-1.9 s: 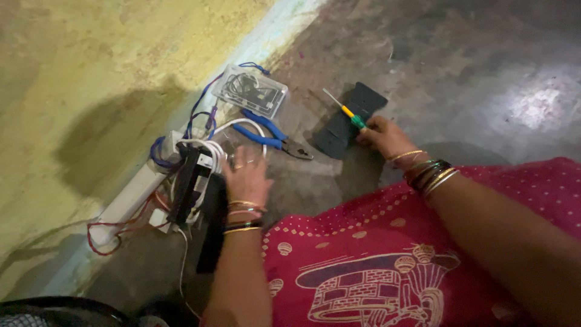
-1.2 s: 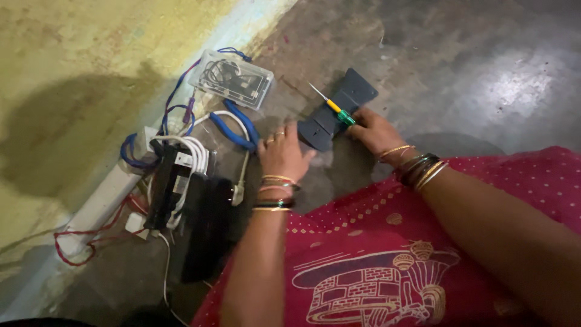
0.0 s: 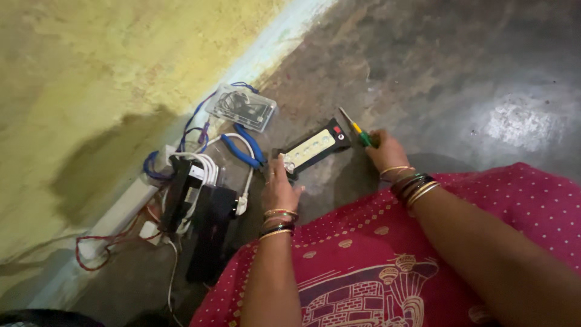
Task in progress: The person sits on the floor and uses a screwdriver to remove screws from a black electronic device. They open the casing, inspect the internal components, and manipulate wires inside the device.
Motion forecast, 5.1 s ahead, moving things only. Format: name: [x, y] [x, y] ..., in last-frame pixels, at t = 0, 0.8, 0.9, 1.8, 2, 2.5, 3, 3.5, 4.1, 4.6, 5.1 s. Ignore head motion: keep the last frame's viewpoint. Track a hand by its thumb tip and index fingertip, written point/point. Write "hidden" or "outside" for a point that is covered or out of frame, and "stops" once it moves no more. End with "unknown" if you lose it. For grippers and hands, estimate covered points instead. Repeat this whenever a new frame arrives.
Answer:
black LED emergency lamp: [311, 149] [312, 139] [315, 135] [306, 144] [309, 147] [310, 160] [310, 160] [310, 163] [310, 164] [313, 160] [289, 160]
green-handled screwdriver: [360, 132] [356, 155] [356, 155] [356, 155] [356, 155] [356, 155] [356, 155] [356, 155] [356, 155] [356, 155] [342, 141]
left hand: [303, 188]/[279, 155] [276, 153]/[274, 145] [276, 148]/[274, 140] [254, 164]/[249, 151] [258, 166]/[253, 152] [265, 173]/[264, 162] [264, 173]/[263, 164] [265, 176]/[262, 165] [269, 178]/[262, 166] [281, 180]/[274, 175] [262, 177]/[252, 170]
right hand: [366, 146]/[372, 131] [353, 121]/[351, 112] [351, 117]/[349, 109] [365, 115]/[354, 117] [364, 113]/[359, 117] [353, 140]/[345, 137] [349, 137]/[340, 135] [348, 140]/[340, 138] [345, 142]/[336, 140] [303, 220]/[290, 178] [342, 166]/[337, 152]

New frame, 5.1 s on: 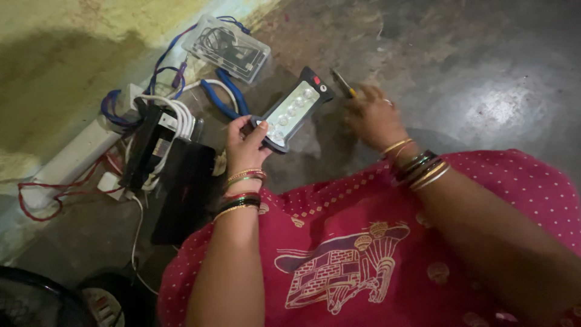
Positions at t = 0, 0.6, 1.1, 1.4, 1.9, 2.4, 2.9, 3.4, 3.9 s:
black LED emergency lamp: [292, 110] [314, 114] [328, 101] [328, 110] [288, 106] [277, 108] [285, 99] stops
green-handled screwdriver: [353, 94] [356, 112] [356, 111] [351, 118] [339, 97] [332, 99] [322, 107] [325, 103] [317, 109]
left hand: [265, 124]/[254, 116] [277, 127]/[269, 106] [274, 142]/[276, 93] [284, 134]/[293, 102] [271, 112]/[256, 122] [251, 112]/[257, 117] [266, 114]/[268, 112] [262, 120]/[263, 114] [261, 120]/[260, 110]
right hand: [347, 122]/[344, 106] [369, 88]/[353, 93] [369, 81]/[350, 87] [366, 81]/[343, 94] [349, 108]/[344, 99] [346, 120]/[344, 97] [347, 127]/[338, 99] [350, 119]/[345, 99] [341, 126]/[337, 112]

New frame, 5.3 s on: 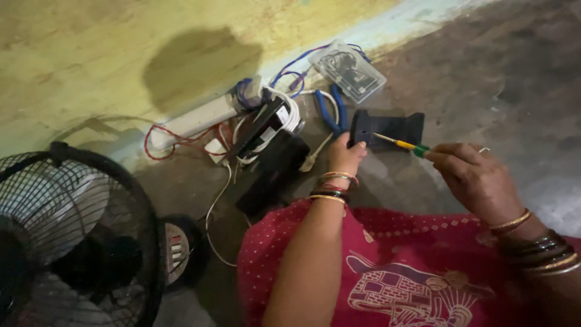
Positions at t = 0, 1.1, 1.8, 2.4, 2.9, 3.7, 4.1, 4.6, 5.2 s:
green-handled screwdriver: [418, 150] [425, 145] [417, 150] [425, 149] [425, 152] [433, 143] [435, 143] [432, 146] [428, 149]
right hand: [438, 165]/[428, 154] [439, 160]/[435, 149] [433, 163]/[433, 152] [434, 162]/[448, 153] [434, 165]/[449, 156] [461, 155]/[443, 148] [450, 156]/[455, 140] [450, 160]/[443, 147] [439, 160]/[446, 151]

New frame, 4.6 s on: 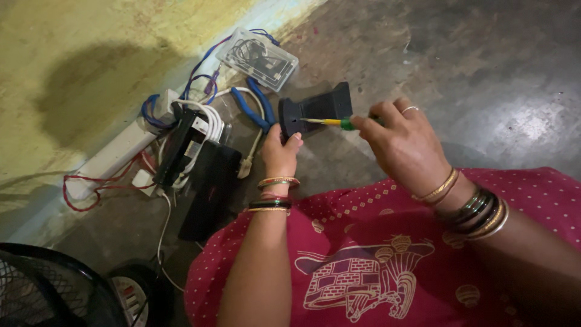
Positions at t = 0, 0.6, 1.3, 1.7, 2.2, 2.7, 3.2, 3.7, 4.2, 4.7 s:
right hand: [366, 133]/[356, 123] [359, 135]/[362, 125] [358, 140]/[365, 129] [363, 136]/[349, 123] [357, 137]/[358, 126] [353, 135]/[366, 131] [363, 124]/[372, 118] [360, 136]/[352, 127] [362, 145]/[359, 128] [359, 130]/[365, 118]

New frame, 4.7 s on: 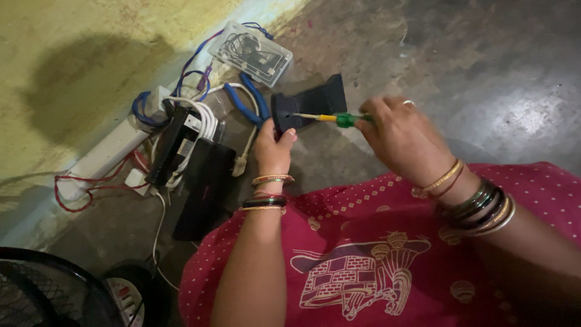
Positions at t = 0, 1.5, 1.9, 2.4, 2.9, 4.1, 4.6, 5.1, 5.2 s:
black LED emergency lamp: [309, 104] [309, 103] [310, 103] [285, 98] [304, 99] [325, 123] [309, 124] stops
green-handled screwdriver: [342, 119] [340, 122] [341, 123] [379, 102] [390, 92] [374, 100] [307, 127] [262, 131] [262, 131]
left hand: [292, 131]/[286, 124] [294, 131]/[288, 125] [293, 131]/[288, 122] [277, 122]/[269, 100] [301, 128]/[296, 111] [296, 131]/[295, 131] [280, 125]/[279, 123] [161, 121]/[166, 121] [163, 126]/[169, 125]
right hand: [357, 126]/[363, 113] [361, 134]/[350, 122] [358, 137]/[352, 122] [398, 114]/[392, 97] [405, 109]/[406, 87] [391, 112]/[390, 102] [327, 121]/[321, 123] [270, 115]/[270, 107] [263, 116]/[264, 107]

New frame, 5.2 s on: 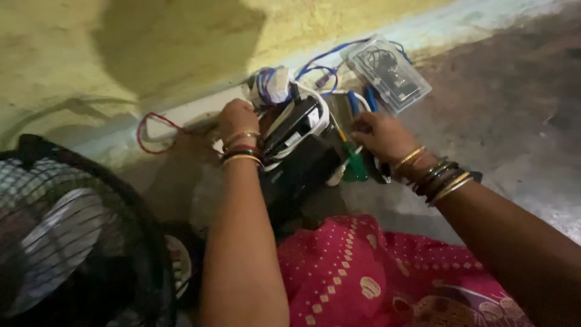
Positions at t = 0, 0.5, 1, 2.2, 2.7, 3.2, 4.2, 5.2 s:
black LED emergency lamp: [445, 173] [445, 173] [445, 173] [424, 181] [454, 175] [446, 164] [445, 165] [454, 165]
small amber-yellow screwdriver: hidden hidden [243, 88] [483, 179] [502, 173] [487, 193] [479, 190] [469, 192]
left hand: [246, 106]/[250, 106] [245, 113]/[245, 120] [249, 88]/[230, 83] [382, 158]/[363, 150] [399, 161]/[396, 153] [395, 159]/[394, 150] [395, 159]/[394, 153] [404, 164]/[401, 151]
right hand: [355, 135]/[357, 126] [339, 131]/[340, 119] [353, 141]/[349, 130] [477, 193]/[466, 193] [493, 187]/[484, 179] [498, 207]/[501, 190] [492, 209]/[492, 188] [476, 203]/[491, 197]

